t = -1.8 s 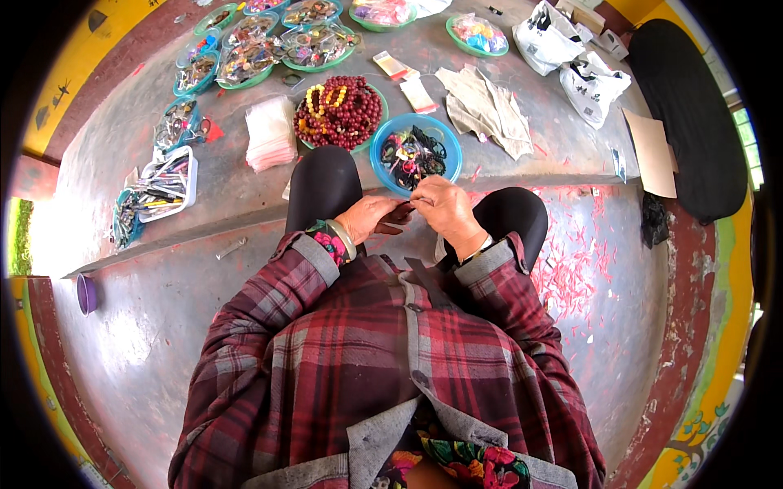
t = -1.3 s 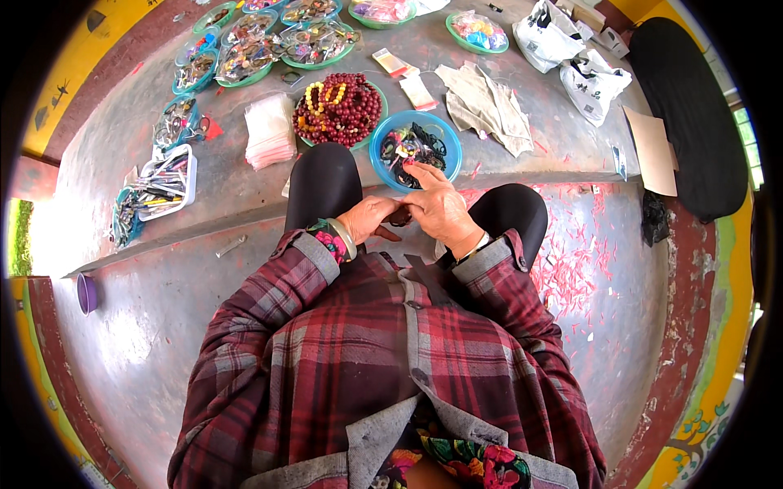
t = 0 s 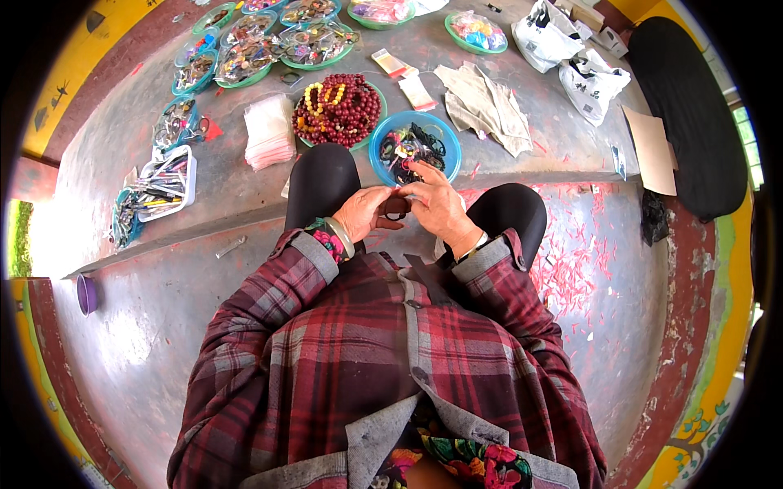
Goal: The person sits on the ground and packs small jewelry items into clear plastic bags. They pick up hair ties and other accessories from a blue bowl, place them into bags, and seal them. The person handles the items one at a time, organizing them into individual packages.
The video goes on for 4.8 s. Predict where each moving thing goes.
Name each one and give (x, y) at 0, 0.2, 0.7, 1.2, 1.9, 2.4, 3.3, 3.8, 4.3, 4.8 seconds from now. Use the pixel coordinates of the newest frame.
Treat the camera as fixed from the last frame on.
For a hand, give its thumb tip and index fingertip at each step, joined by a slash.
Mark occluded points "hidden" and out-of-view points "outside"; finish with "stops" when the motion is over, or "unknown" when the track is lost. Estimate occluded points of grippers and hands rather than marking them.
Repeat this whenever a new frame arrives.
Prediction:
black hair tie: (395, 211) (396, 214) (397, 214) (398, 216) (397, 215) (396, 218) (396, 219) (397, 224) (383, 191) (385, 176)
small clear plastic bag: (395, 210) (396, 212) (397, 213) (398, 215) (397, 214) (396, 216) (396, 217) (397, 221) (385, 189) (383, 171)
left hand: (387, 188)/(404, 193) (391, 191)/(408, 196) (391, 190)/(410, 194) (394, 194)/(409, 200) (391, 189)/(408, 194) (394, 194)/(410, 198) (392, 191)/(409, 196) (397, 197)/(412, 205) (363, 164)/(385, 163) (360, 156)/(378, 150)
right hand: (420, 201)/(404, 192) (420, 202)/(407, 196) (407, 205)/(406, 195) (404, 209)/(403, 198) (408, 207)/(406, 198) (409, 214)/(405, 206) (404, 213)/(397, 203) (405, 222)/(401, 216) (414, 183)/(410, 181) (405, 193)/(397, 198)

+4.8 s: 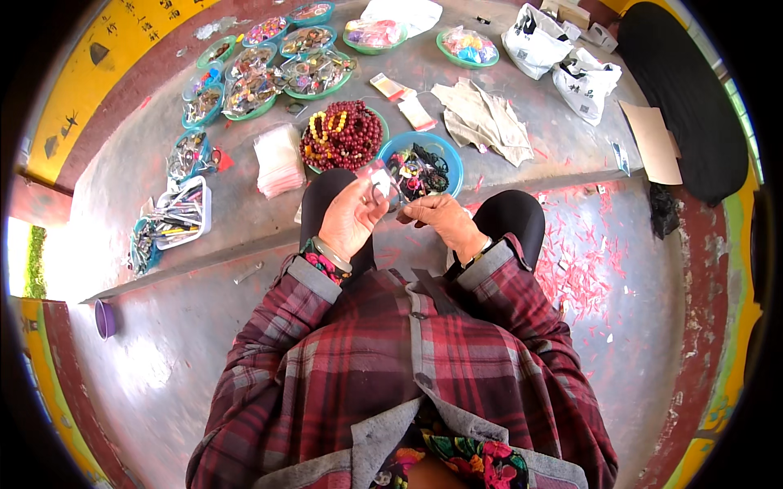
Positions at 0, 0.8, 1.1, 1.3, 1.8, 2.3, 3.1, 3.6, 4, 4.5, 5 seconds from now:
black hair tie: (388, 196) (408, 220) (407, 219) (407, 219) (405, 221) (401, 224) hidden hidden hidden hidden hidden
small clear plastic bag: (385, 191) (407, 214) stops
left hand: (363, 179)/(380, 171) (400, 206)/(410, 206) (397, 203)/(406, 208) (394, 202)/(401, 203) (390, 202)/(397, 202) (395, 207)/(404, 204) (398, 221)/(407, 215) (396, 217)/(403, 210) (398, 220)/(407, 210) (398, 222)/(404, 215) (398, 215)/(404, 208)
right hand: (409, 211)/(401, 216) (415, 199)/(410, 200) (416, 200)/(410, 199) (417, 199)/(411, 199) (418, 198)/(413, 199) (414, 204)/(413, 199) (411, 217)/(410, 211) stops

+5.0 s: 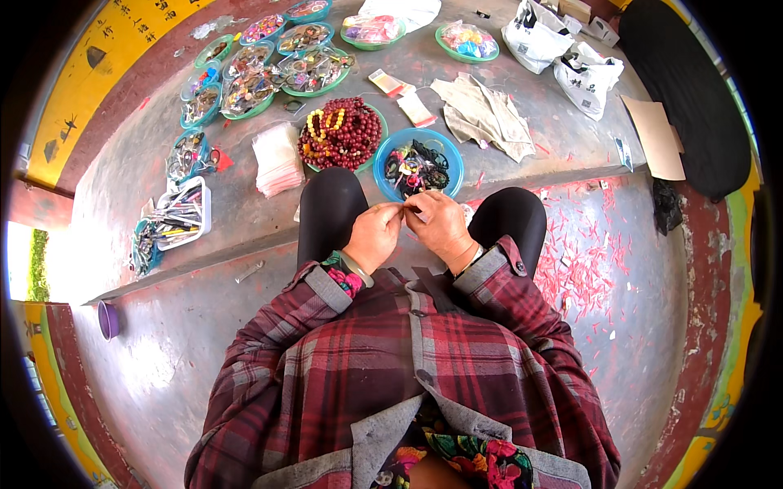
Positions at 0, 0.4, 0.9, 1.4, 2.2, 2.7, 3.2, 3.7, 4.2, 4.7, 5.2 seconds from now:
black hair tie: hidden hidden (397, 227) (391, 227) (389, 233) (391, 235) (401, 234) (408, 234) (409, 241) stops
small clear plastic bag: (404, 216) (404, 216) (397, 223) (390, 224) (390, 231) (392, 232) (401, 231) (408, 232) (409, 239) stops
thin pink adhesive backing strip: hidden hidden (428, 197) (580, 237) hidden hidden hidden hidden hidden hidden hidden
left hand: (397, 213)/(403, 207) (397, 214)/(403, 208) (388, 205)/(398, 208) (377, 205)/(387, 208) (379, 209)/(389, 213) (379, 212)/(390, 214) (383, 209)/(396, 210) (397, 217)/(407, 215) (401, 222)/(409, 222) stops
right hand: (408, 211)/(412, 207) (411, 211)/(415, 208) (438, 196)/(436, 196) (589, 235)/(583, 233) (601, 268)/(593, 256) (580, 270)/(576, 265) (465, 214)/(462, 200) (420, 221)/(416, 220) stops

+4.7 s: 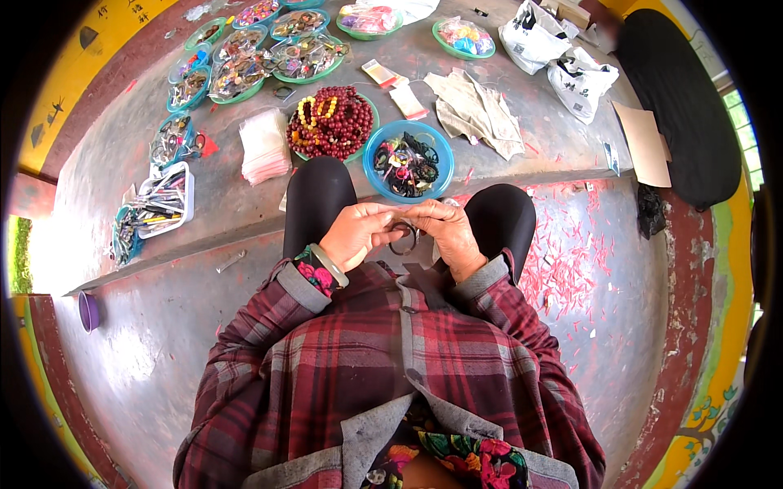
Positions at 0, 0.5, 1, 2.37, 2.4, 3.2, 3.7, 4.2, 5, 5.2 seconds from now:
black hair tie: (403, 238) (403, 239) (396, 228) (399, 233) (398, 233) (396, 233) (399, 234) (398, 234) (392, 221) (387, 210)
small clear plastic bag: (403, 236) (403, 236) (398, 226) (400, 231) (400, 231) (397, 230) (400, 231) (398, 232) (392, 221) (387, 211)
left hand: (388, 213)/(402, 213) (393, 212)/(402, 215) (392, 208)/(398, 210) (391, 212)/(399, 215) (391, 211)/(399, 214) (396, 221)/(398, 220) (397, 221)/(396, 224) (388, 213)/(393, 219) (377, 202)/(382, 207) (369, 195)/(375, 199)
right hand: (415, 220)/(406, 215) (416, 219)/(406, 215) (411, 213)/(406, 209) (412, 219)/(408, 219) (412, 219)/(408, 218) (409, 228)/(409, 227) (413, 223)/(416, 226) (420, 211)/(413, 219) (407, 228)/(407, 231) (413, 216)/(409, 220)

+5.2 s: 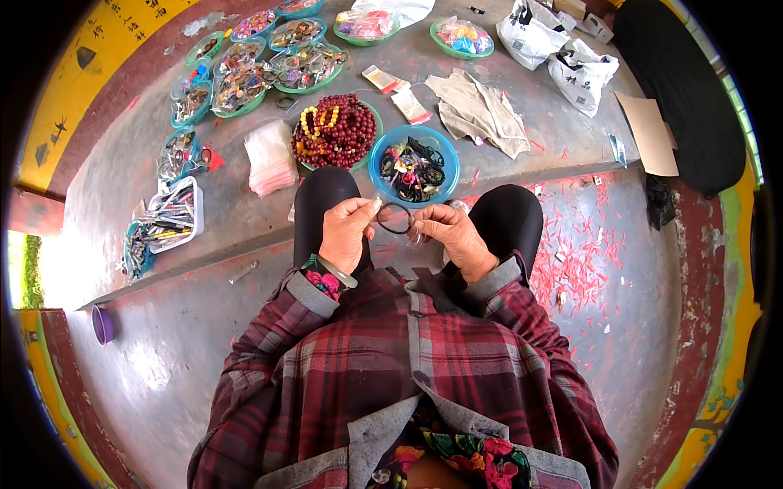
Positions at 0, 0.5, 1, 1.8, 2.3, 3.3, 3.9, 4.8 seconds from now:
black hair tie: (394, 218) (403, 218) (407, 230) (413, 228) (411, 219) (412, 227) (410, 227) (409, 221)
small clear plastic bag: (394, 219) (403, 221) (408, 231) (413, 225) (413, 216) (412, 224) (410, 224) (409, 216)
left hand: (375, 204)/(382, 208) (383, 208)/(390, 213) (393, 217)/(397, 224) (397, 220)/(400, 219) (392, 220)/(399, 218) (399, 224)/(406, 223) (396, 222)/(404, 222) (395, 219)/(401, 218)
right hand: (420, 222)/(416, 226) (430, 213)/(426, 215) (425, 220)/(422, 221) (427, 216)/(423, 215) (429, 213)/(427, 212) (427, 217)/(424, 217) stops

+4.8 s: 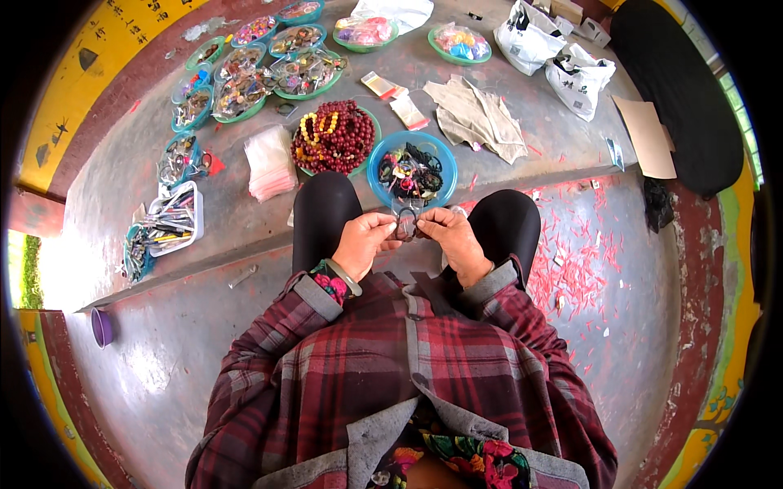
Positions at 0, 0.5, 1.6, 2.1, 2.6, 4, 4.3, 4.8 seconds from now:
black hair tie: (406, 225) (408, 219) (408, 219) (406, 214) (402, 220) (411, 243) (412, 242) (416, 228)
small clear plastic bag: (406, 220) (408, 216) (408, 215) (406, 212) (402, 218) (411, 241) (412, 241) (416, 227)

